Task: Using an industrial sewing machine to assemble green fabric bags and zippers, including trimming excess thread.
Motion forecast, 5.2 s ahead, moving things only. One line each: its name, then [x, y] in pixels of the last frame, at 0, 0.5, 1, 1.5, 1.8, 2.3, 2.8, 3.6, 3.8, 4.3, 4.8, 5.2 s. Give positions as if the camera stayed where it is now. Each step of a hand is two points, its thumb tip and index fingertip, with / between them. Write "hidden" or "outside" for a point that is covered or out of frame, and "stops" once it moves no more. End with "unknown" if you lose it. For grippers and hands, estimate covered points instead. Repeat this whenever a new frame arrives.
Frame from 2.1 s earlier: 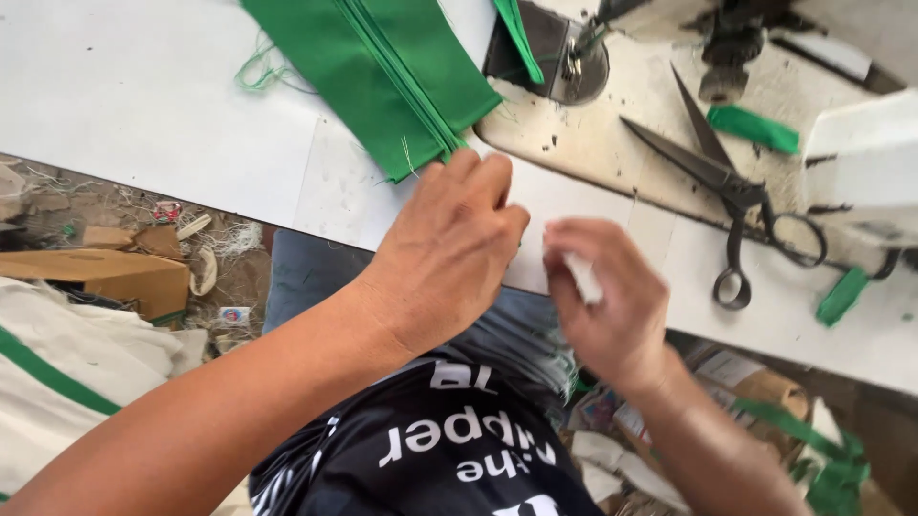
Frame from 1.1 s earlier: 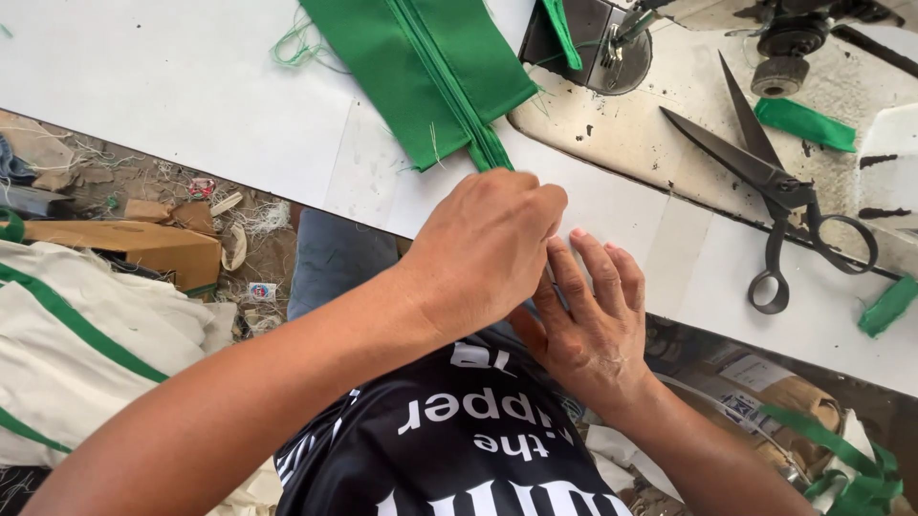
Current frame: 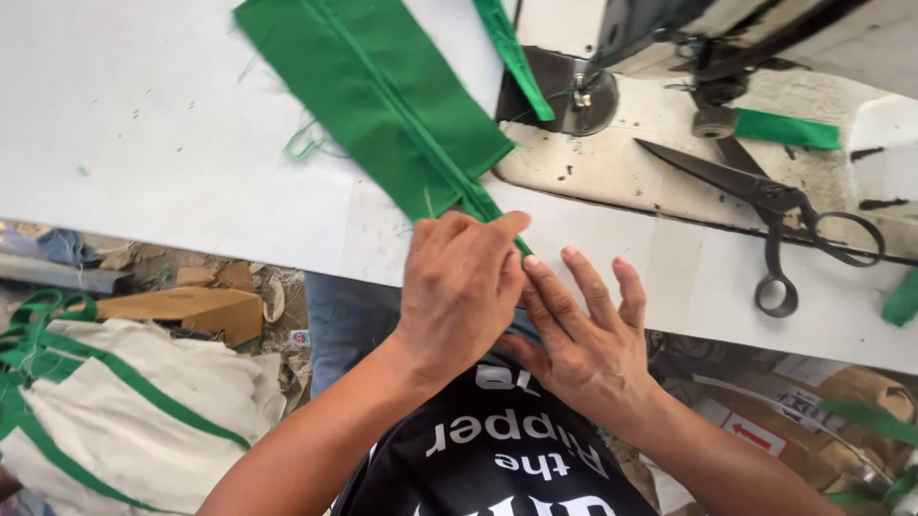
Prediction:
green fabric zipper panel: [380, 89] [383, 95] [377, 129] [333, 103] [269, 156] [277, 150] [277, 150] [277, 150] [277, 150] [286, 157] stops
short green fabric strip: [786, 130] [786, 130] [786, 130] [786, 130] [765, 131] [749, 166] [596, 276] [471, 178] [483, 199] [484, 200] [475, 200] [486, 209]
long green fabric strip: [505, 40] [505, 40] [505, 40] [505, 40] [505, 40] [505, 40] [505, 40] [505, 40] [505, 40] [505, 40] [505, 40] outside
left hand: [505, 245]/[526, 221] [408, 150]/[406, 113] [230, 24]/outside [495, 340]/[523, 233] [467, 330]/[466, 208] [467, 110]/[501, 95] [580, 311]/[584, 298] [437, 190]/[441, 194] [486, 221]/[472, 221] [467, 214]/[464, 203] [450, 213]/[464, 205] [451, 215]/[468, 212]
right hand: [496, 332]/[518, 275] [504, 337]/[523, 282] [508, 334]/[525, 284] [523, 337]/[526, 258] [777, 149]/[788, 112] [742, 188]/[754, 171] [600, 268]/[621, 250] [614, 286]/[622, 269] [556, 246]/[556, 228] [471, 295]/[473, 223] [454, 314]/[479, 224] [546, 112]/[539, 86]

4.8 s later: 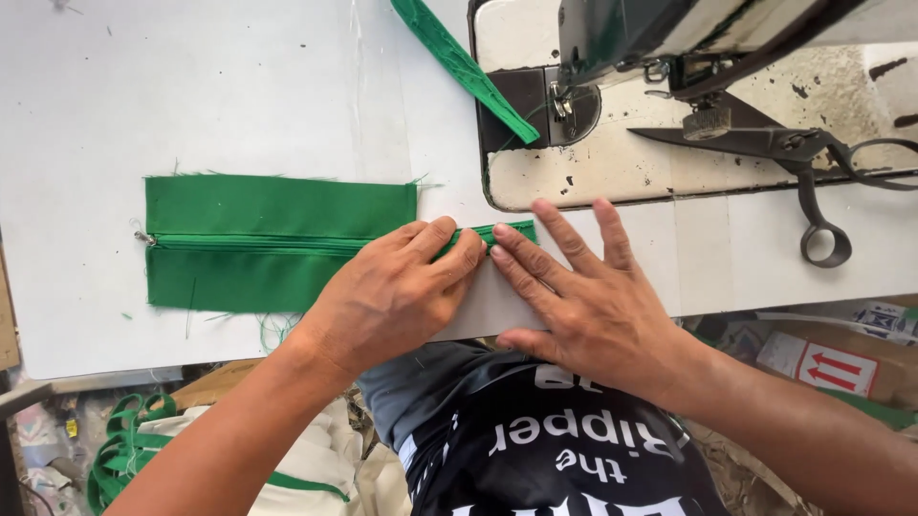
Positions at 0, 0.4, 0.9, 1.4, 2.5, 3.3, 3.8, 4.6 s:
green fabric zipper panel: [290, 244] [295, 243] [315, 211] [326, 184] [319, 183] [314, 186] [324, 196] [315, 160]
short green fabric strip: [483, 234] [497, 242] [527, 179] [540, 167] [528, 166] [503, 166] [555, 161] [557, 142]
long green fabric strip: [456, 62] [434, 32] [526, 115] [612, 191] [864, 72] stops
left hand: [462, 254]/[473, 240] [463, 256]/[479, 247] [494, 200]/[510, 188] [511, 185]/[512, 179] [504, 183]/[513, 175] [420, 178]/[443, 161] [548, 169]/[543, 167] [552, 142]/[537, 148]
right hand: [494, 348]/[494, 252] [530, 120]/[516, 99] unknown

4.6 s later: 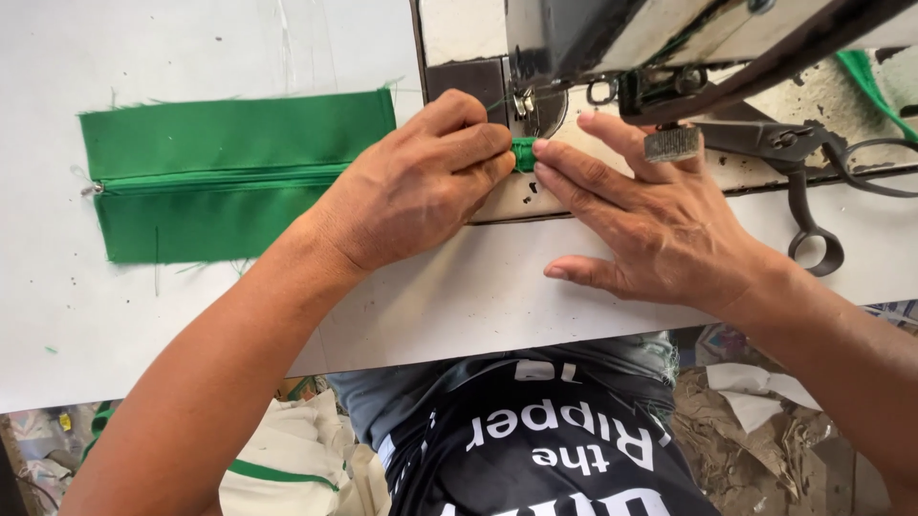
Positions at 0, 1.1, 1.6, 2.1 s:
green fabric zipper panel: [251, 178] [242, 154] [238, 148] [254, 147]
short green fabric strip: [522, 153] [514, 116] [519, 116] [525, 119]
left hand: [513, 157]/[499, 160] [495, 123]/[490, 135] [502, 119]/[495, 133] [517, 125]/[499, 136]
right hand: [542, 269]/[538, 166] [533, 219]/[535, 118] stops

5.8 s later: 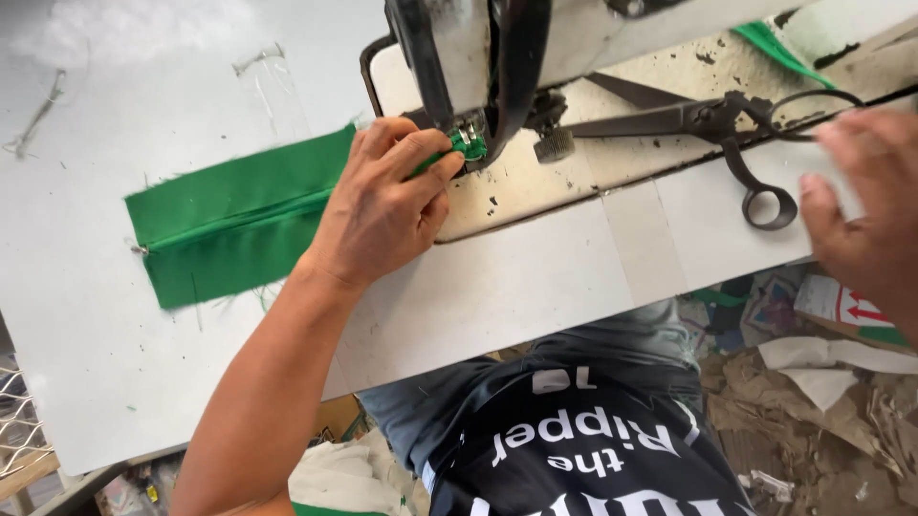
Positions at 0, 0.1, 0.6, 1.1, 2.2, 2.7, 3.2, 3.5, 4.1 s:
green fabric zipper panel: [258, 218] [251, 220] [210, 256] [157, 274] [198, 280] [203, 289] [197, 276] [202, 265] [195, 293]
large black scissors: [720, 118] [720, 118] [725, 224] [695, 303] [580, 355] [768, 180] [764, 153] [762, 134] [756, 84]
short green fabric strip: [456, 148] [458, 144] [427, 277] [300, 317] [321, 327] [315, 324] [360, 331] [355, 341] [405, 257]
left hand: [435, 174]/[456, 158] [439, 167]/[455, 155] [402, 298]/[402, 309] [361, 355]/[372, 345] [363, 372]/[379, 364] [344, 370]/[354, 346] [339, 323]/[305, 302] [328, 324]/[310, 292] [427, 331]/[399, 321]
right hand: [815, 170]/[825, 133] [799, 166]/[792, 128] [815, 284]/[757, 259] [754, 385]/[723, 351] [637, 428]/[640, 368] [808, 324]/[799, 304] [696, 237]/[688, 205] [376, 339]/[359, 304] [414, 289]/[421, 293]

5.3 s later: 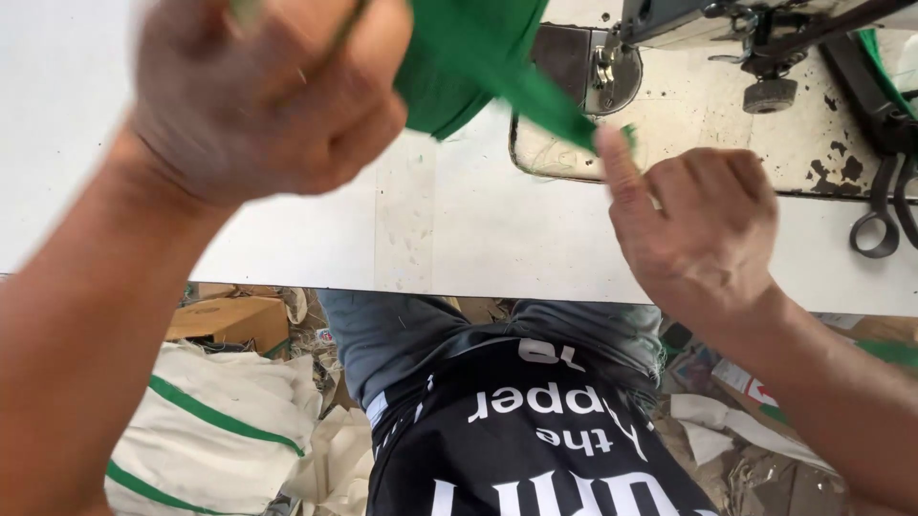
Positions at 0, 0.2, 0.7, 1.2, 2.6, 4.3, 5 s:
green fabric zipper panel: [459, 50] [336, 74] [366, 58] [398, 76] [410, 101] [336, 193] [327, 186]
large black scissors: [889, 143] [889, 143] [889, 143] [889, 143] [889, 143] [871, 163] [619, 383]
short green fabric strip: [620, 139] [581, 195] [590, 241] [541, 211] [551, 200] [569, 205] [572, 197]
left hand: [383, 93]/[384, 50] [346, 148]/[350, 152] [510, 225]/[539, 186] [543, 267]/[542, 212] [519, 255]/[528, 206] [518, 212]/[537, 205] [526, 194]/[521, 203]
right hand: [614, 157]/[606, 128] [600, 194]/[558, 182] [596, 227]/[576, 231] [557, 191]/[533, 185] [525, 344]/[557, 221] [901, 266]/[896, 290] [611, 482]/[613, 440]

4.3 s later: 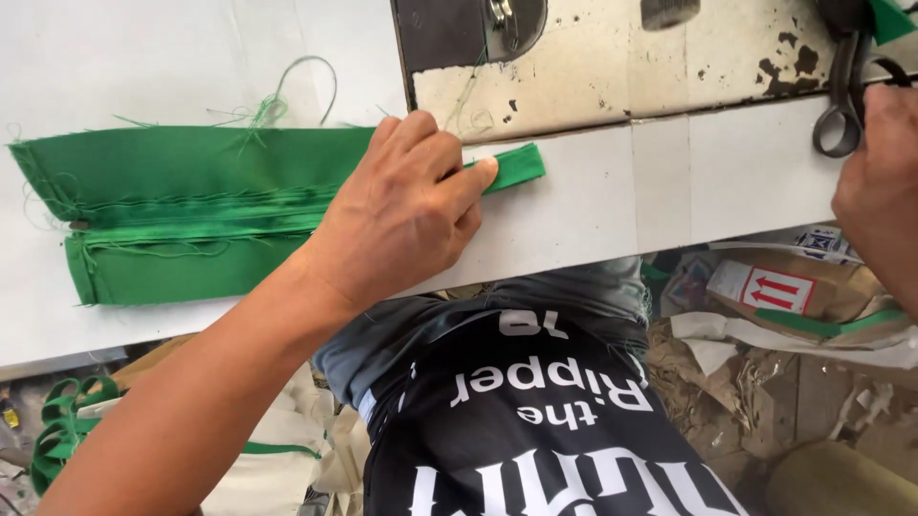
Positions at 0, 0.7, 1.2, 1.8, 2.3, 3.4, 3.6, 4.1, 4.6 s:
green fabric zipper panel: [244, 215] [228, 210] [221, 208] [226, 202] [229, 203] [245, 193] [241, 194] [251, 187] [345, 24]
large black scissors: [849, 36] [612, 334] [602, 322] [604, 314] [577, 292] [570, 304] [571, 303] [788, 114] hidden
short green fabric strip: [514, 166] [513, 159] [513, 158] [515, 157] [522, 156] [525, 158] [525, 157] [561, 191] [494, 244]
left hand: [461, 186]/[478, 174] [462, 165]/[457, 179] [459, 165]/[453, 186] [469, 162]/[473, 161] [476, 157]/[468, 176] [476, 153]/[466, 177] [471, 154]/[463, 177] [418, 203]/[353, 108] [466, 249]/[478, 211]
right hand: [893, 150]/[890, 176] [619, 437]/[616, 393] [604, 421]/[605, 385] [603, 417]/[604, 382] [565, 385]/[574, 367] [548, 412]/[570, 390] [544, 410]/[569, 397] [740, 227]/[780, 199] unknown

